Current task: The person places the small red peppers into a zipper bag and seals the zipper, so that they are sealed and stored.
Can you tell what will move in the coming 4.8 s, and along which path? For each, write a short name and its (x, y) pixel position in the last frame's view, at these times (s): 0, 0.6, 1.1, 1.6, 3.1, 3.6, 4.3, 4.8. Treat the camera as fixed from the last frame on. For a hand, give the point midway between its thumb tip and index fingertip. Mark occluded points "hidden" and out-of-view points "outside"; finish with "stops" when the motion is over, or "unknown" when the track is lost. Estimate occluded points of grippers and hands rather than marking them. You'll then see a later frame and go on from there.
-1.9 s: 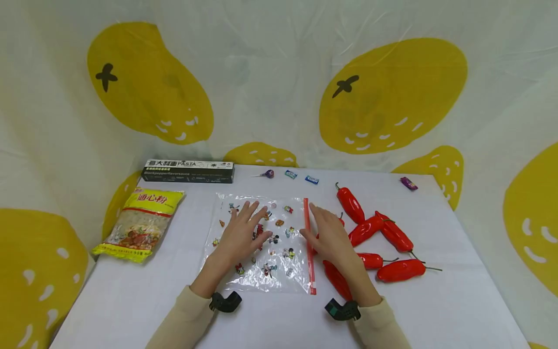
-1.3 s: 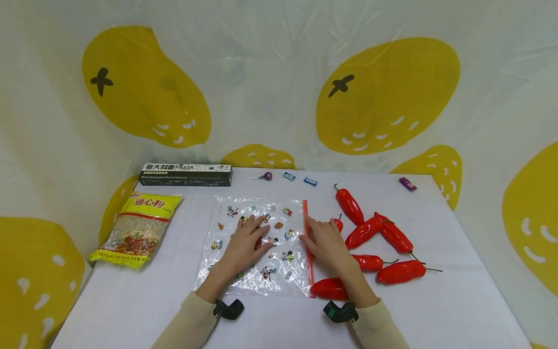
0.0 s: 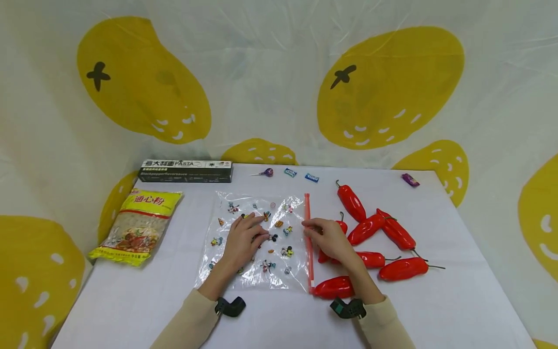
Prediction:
small red pepper: (335, 287) (335, 287) (335, 287) (335, 287) (298, 248) (278, 262) (274, 260) (274, 260)
right hand: (309, 229) (314, 227) (315, 236) (349, 269) (316, 249) (305, 260) (332, 233) (341, 233)

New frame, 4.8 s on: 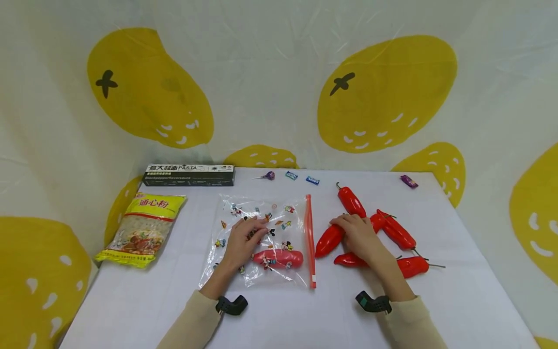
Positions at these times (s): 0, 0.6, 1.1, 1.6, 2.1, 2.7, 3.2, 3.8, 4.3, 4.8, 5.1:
small red pepper: (330, 239) (299, 235) (277, 242) stops
small red pepper: (373, 224) (373, 224) (373, 224) (373, 224) (364, 233) (362, 228) (338, 226) (288, 230) (279, 231) stops
right hand: (342, 233) (319, 234) (298, 243) (327, 228) (375, 223) (379, 228) (354, 228) (308, 231) (302, 231) (329, 206) (341, 189)

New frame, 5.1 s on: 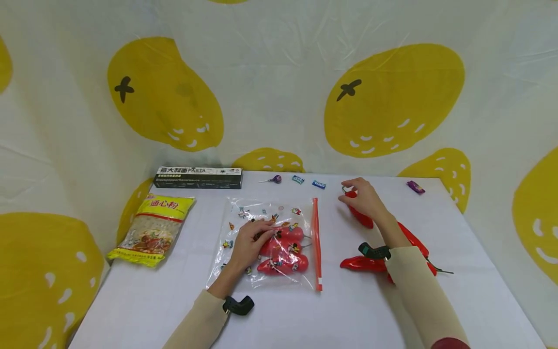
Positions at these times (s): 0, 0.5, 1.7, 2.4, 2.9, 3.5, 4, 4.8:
small red pepper: (359, 209) (360, 209) (319, 222) (287, 221) (282, 221) stops
small red pepper: (364, 265) (364, 265) (364, 265) (364, 265) (364, 265) (364, 265) (366, 260) (334, 231)
right hand: (347, 193) (357, 196) (341, 214) (315, 220) (319, 221) (371, 243) (384, 263) (353, 236)

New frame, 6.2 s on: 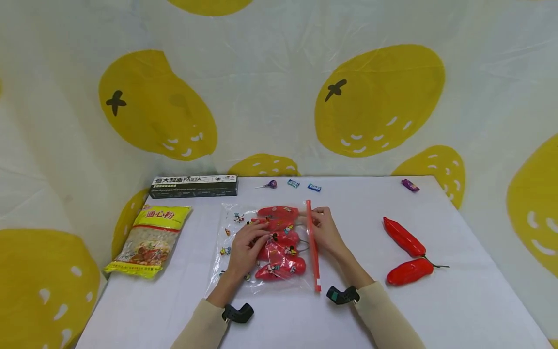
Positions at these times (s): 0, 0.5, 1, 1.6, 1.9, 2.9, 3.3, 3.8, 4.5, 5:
small red pepper: (405, 238) (405, 238) (403, 237) (399, 232) (377, 230) (286, 226) (277, 227) stops
small red pepper: (410, 271) (410, 271) (410, 271) (410, 271) (410, 271) (410, 271) (410, 271) (410, 271) (408, 273) (375, 261)
right hand: (309, 218) (356, 222) (415, 239) (418, 245) (398, 239) (310, 227) (306, 228) (368, 235) (435, 279) (393, 261)

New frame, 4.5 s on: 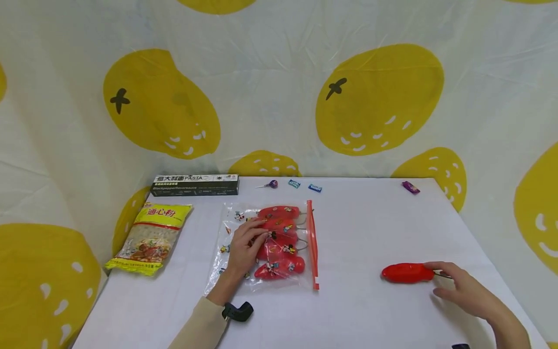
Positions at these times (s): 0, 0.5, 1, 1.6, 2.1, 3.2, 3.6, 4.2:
clear cartoon-print zipper bag: (265, 247) (266, 247) (265, 247) (266, 248) (265, 248) (267, 248) (275, 241) (302, 227)
small red pepper: (407, 272) (374, 260) (340, 245) (289, 242) (278, 244) (278, 241) (278, 241) hidden
left hand: (272, 234) (272, 234) (273, 234) (273, 234) (273, 233) (323, 284) (320, 273) (248, 224)
right hand: (435, 280) (393, 262) (360, 248) (313, 243) (305, 246) (318, 208) (329, 208) (372, 204)

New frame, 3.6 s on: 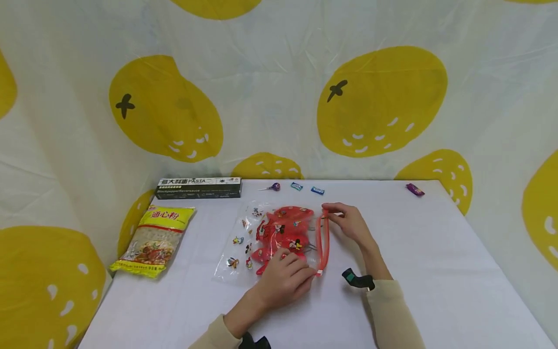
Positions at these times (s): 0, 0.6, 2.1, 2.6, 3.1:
clear cartoon-print zipper bag: (276, 243) (302, 230) (300, 254) (289, 257) (294, 239)
left hand: (321, 277) (248, 227) (243, 223) (229, 221) (234, 196)
right hand: (331, 210) (373, 207) (248, 224) (301, 218) (372, 204)

